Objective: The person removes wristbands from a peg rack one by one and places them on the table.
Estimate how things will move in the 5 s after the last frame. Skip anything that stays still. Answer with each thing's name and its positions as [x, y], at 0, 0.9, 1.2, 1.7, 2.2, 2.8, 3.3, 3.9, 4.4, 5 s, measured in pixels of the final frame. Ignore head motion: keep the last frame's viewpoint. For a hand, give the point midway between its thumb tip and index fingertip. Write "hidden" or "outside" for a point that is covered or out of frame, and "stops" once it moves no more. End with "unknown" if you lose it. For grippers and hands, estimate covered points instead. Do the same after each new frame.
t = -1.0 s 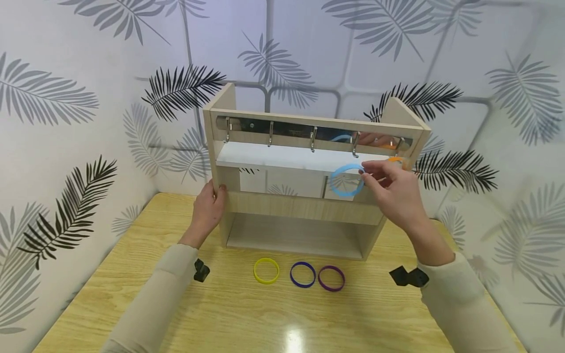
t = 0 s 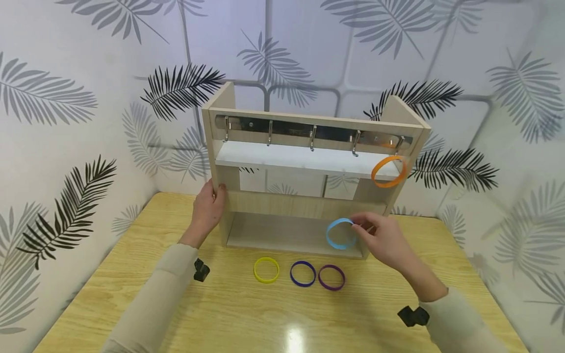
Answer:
light blue wristband: [342, 234] [360, 266] [363, 273] stops
right hand: [348, 220] [362, 249] [365, 256] [366, 260] [365, 260] [369, 256] [376, 245] [380, 242] [381, 239] [389, 219]

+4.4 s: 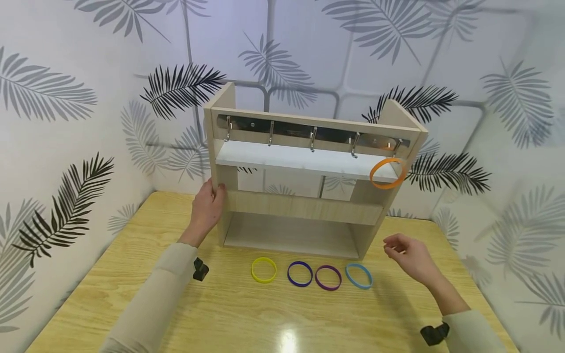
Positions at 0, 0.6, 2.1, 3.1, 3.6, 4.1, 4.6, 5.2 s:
orange wristband: [388, 174] [388, 174] [389, 174] [382, 173] [385, 170] [381, 188] [375, 216] [377, 242]
right hand: [378, 240] [386, 220] [398, 171] [389, 170] [394, 168] [389, 182] [381, 207] [381, 231]

